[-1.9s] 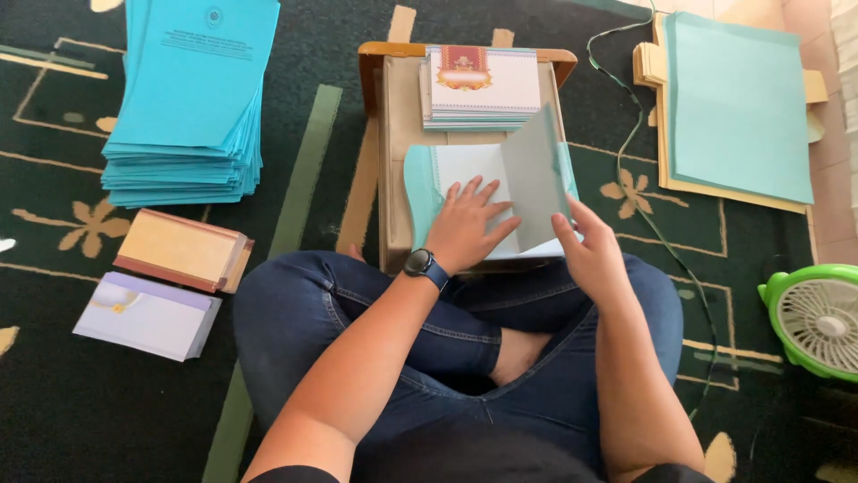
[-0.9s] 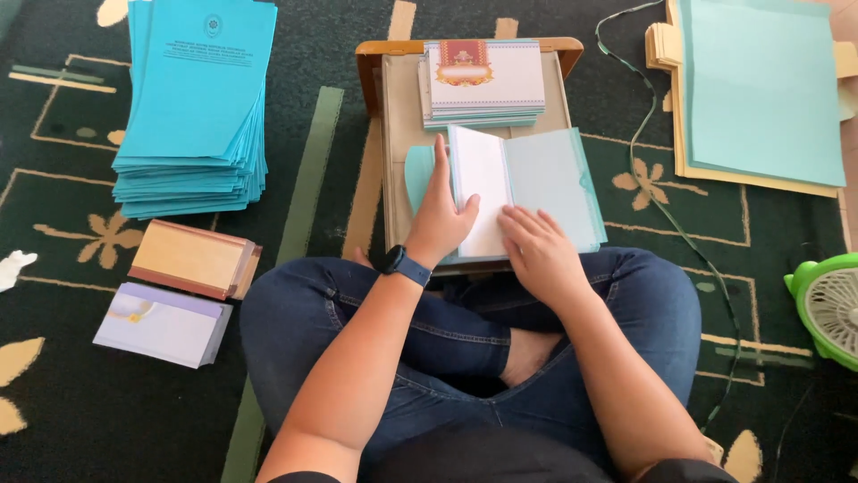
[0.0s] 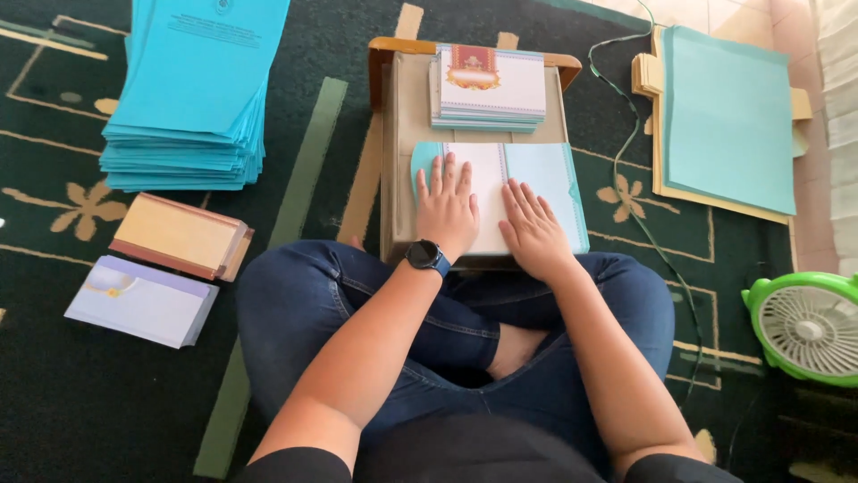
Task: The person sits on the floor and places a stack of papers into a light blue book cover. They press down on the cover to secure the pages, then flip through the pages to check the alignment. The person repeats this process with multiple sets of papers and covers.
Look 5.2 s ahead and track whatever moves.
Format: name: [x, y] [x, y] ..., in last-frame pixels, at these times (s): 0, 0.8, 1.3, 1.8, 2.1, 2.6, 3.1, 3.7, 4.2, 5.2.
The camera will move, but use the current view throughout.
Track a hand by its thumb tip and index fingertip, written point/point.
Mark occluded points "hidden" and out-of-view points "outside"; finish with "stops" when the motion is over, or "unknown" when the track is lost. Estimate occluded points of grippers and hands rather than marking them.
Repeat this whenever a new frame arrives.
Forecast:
white and teal invitation card with red ornament: [483, 197] [480, 196] [480, 197] [480, 196] [486, 189] [498, 152] [469, 200] stops
left hand: [474, 196]/[469, 165] [471, 195]/[463, 164] [467, 194]/[463, 163] [464, 195]/[460, 163] [462, 192]/[473, 147] [462, 158]/[452, 162] [475, 204]/[478, 181] [482, 208]/[477, 177] [479, 206]/[475, 175] [471, 203]/[464, 172]
right hand: [499, 224]/[503, 190] [497, 211]/[500, 177] [503, 205]/[515, 180] [502, 206]/[514, 205] [498, 222]/[510, 207] [538, 188]/[571, 158] [502, 212]/[507, 189] [497, 194]/[473, 161] [507, 234]/[488, 201] [487, 186]/[472, 159]

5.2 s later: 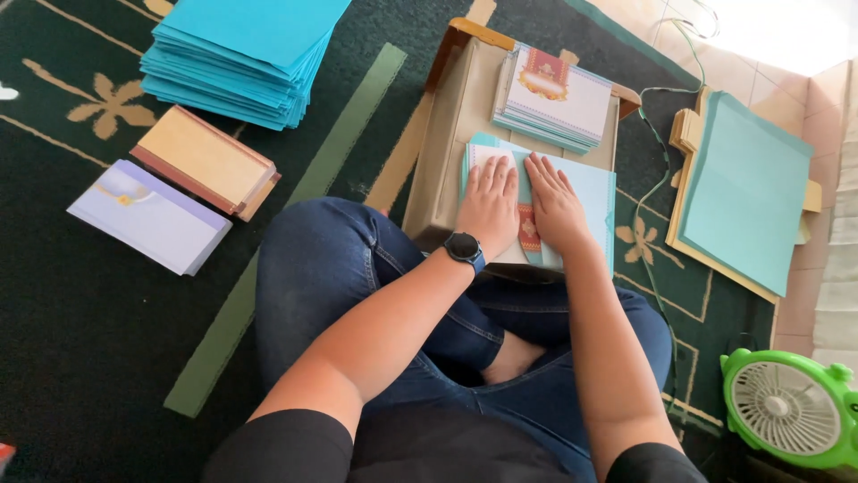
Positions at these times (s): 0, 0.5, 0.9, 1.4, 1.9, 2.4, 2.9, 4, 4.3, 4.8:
white and teal invitation card with red ornament: [512, 204] [513, 202] [519, 201] [505, 202] [504, 204] [506, 207] [504, 204] [513, 200] [569, 195] [570, 177]
left hand: [515, 203]/[516, 171] [525, 207]/[540, 202] [526, 212]/[542, 216] [524, 204]/[545, 183] [516, 197]/[515, 164] [510, 197]/[506, 162] [503, 194]/[500, 158] [511, 265]/[516, 216] [544, 212]/[564, 204] [533, 170]/[522, 155]
right hand: [534, 191]/[526, 160] [599, 225]/[587, 202] [580, 223]/[566, 216] [533, 234]/[539, 237] [531, 238]/[523, 204] [513, 205]/[520, 171] [516, 231]/[525, 194] [580, 202]/[553, 192] [573, 213]/[569, 196] [597, 197]/[606, 188]

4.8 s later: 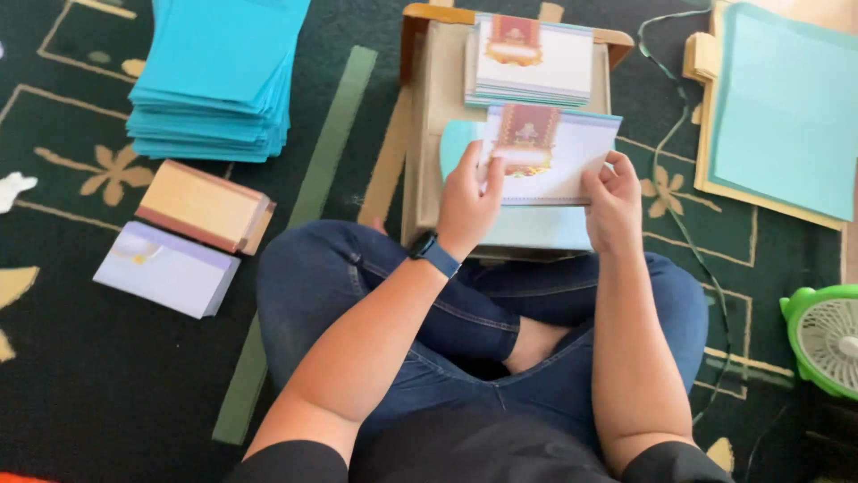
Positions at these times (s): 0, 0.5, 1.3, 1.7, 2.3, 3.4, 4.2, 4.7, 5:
white and teal invitation card with red ornament: [550, 156] [540, 45] [539, 54] stops
white and teal invitation card with red ornament: [530, 225] [530, 225] [552, 187] [574, 177] [530, 183] [517, 190] [529, 180] [559, 171] [540, 147]
left hand: [502, 161]/[492, 145] [529, 196]/[534, 181] [558, 234]/[551, 185] [549, 169]/[553, 157] [530, 193]/[524, 160] [516, 190]/[519, 162] [502, 187]/[530, 137] [536, 176]/[535, 173] [492, 149]/[480, 139]
right hand: [587, 169]/[596, 157] [586, 55]/[595, 40] [605, 204]/[624, 194] [595, 204]/[556, 191] [544, 177]/[533, 149] [546, 187]/[537, 154] [537, 215]/[539, 204] [592, 197]/[604, 176] [573, 194]/[578, 178]

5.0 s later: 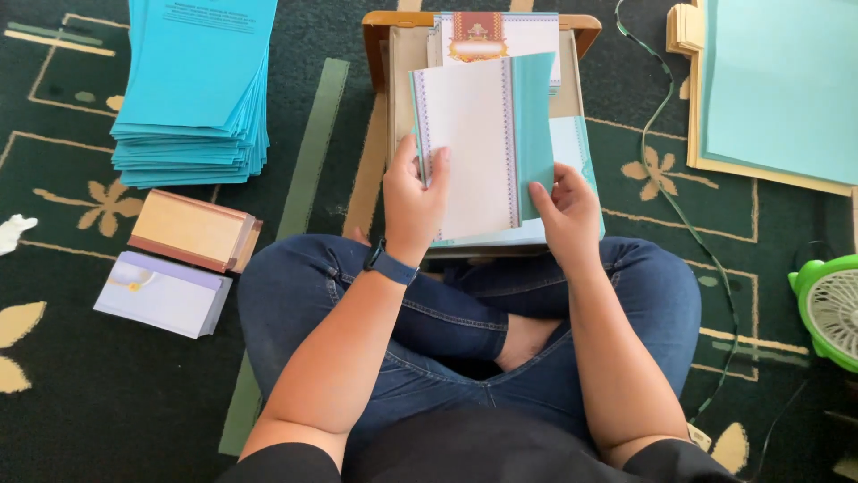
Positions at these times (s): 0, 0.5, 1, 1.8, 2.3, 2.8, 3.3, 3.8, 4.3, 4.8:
white and teal invitation card with red ornament: [480, 148] [460, 189] [468, 187] [472, 186] [472, 187] [464, 185] [473, 183] [460, 186] stops
left hand: [442, 152]/[432, 142] [484, 179]/[477, 141] [478, 187]/[474, 150] [471, 184]/[469, 150] [476, 180]/[482, 171] [470, 183]/[477, 191] [492, 187]/[500, 196] [476, 176]/[482, 159] [476, 190]/[465, 158] [467, 206]/[454, 170]
right hand: [537, 188]/[541, 171] [497, 211]/[498, 185] [487, 166]/[475, 134] [493, 168]/[476, 137] [512, 226]/[497, 193] [479, 245]/[506, 182] [535, 196]/[532, 188] [497, 216]/[498, 197] [472, 175]/[465, 139] [484, 233]/[486, 192]

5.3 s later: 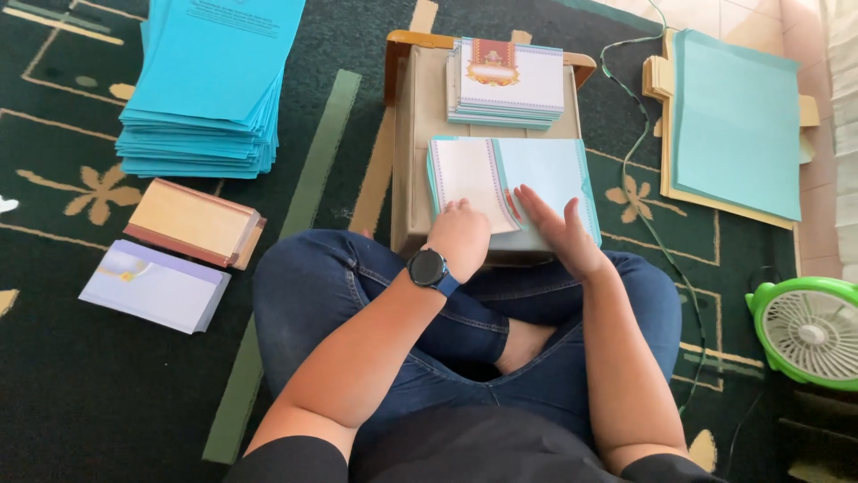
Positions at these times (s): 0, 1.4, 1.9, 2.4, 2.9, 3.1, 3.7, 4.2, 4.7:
white and teal invitation card with red ornament: [473, 185] [532, 71] [570, 46] [582, 132] [586, 134] [595, 131] [572, 145] [575, 141] [564, 146]
stack of folded invitation cards: [507, 82] [516, 87] [547, 59] [549, 136] [554, 134] [565, 129] [550, 143] stops
left hand: [474, 234]/[474, 214] [464, 89]/[443, 77] [504, 55]/[496, 47] [492, 146]/[464, 90] [502, 149]/[514, 120] [497, 143]/[502, 101] [493, 158]/[488, 124] [502, 157]/[496, 123] [493, 159]/[483, 141]
right hand: [571, 199]/[523, 185] [558, 83]/[570, 81] [561, 90]/[581, 58] [562, 165]/[604, 125] [569, 154]/[583, 116] [575, 150]/[601, 111] [562, 167]/[580, 148] [559, 159]/[575, 138] [553, 170]/[566, 155]

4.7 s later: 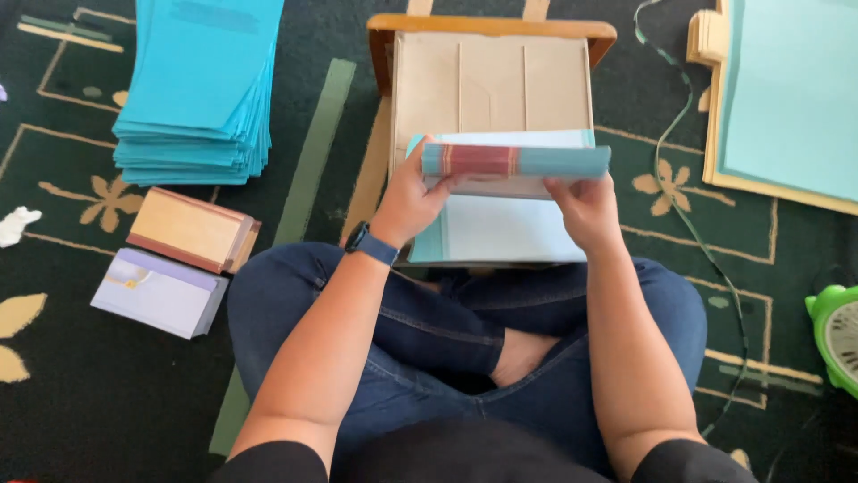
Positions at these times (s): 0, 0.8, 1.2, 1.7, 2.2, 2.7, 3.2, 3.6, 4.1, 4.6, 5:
white and teal invitation card with red ornament: [509, 185] [498, 177] [486, 171] [510, 64] [500, 50] [487, 94] stops
stack of folded invitation cards: [515, 165] [498, 170] [486, 169] [510, 64] [500, 52] [487, 99] stops
stack of unfolded light blue card sheets: [500, 215] [500, 215] [500, 215] [500, 215] [500, 215] [503, 197] [499, 193] [477, 121] [474, 115] [464, 135] [466, 216]
upturned beige drawer with wooden front: [492, 134] [492, 134] [492, 134] [492, 134] [492, 134] [492, 134] [487, 146] [471, 91] [461, 86] [453, 102] [461, 174]
left hand: [465, 177]/[453, 157] [464, 172]/[458, 149] [455, 163]/[448, 146] [452, 79]/[450, 80] [447, 77]/[438, 85] [457, 248]/[410, 189] [439, 254]/[441, 199] [414, 182]/[419, 133] [422, 151]/[408, 128] [411, 161]/[399, 145] [414, 259]/[392, 229]
right hand: [542, 181]/[558, 164] [534, 172]/[541, 157] [531, 167]/[528, 159] [554, 72]/[552, 72] [546, 63]/[564, 63] [579, 234]/[623, 196] [559, 257]/[584, 199] [536, 196]/[556, 139] [533, 172]/[548, 113] [525, 195]/[543, 137] [522, 284]/[548, 230]

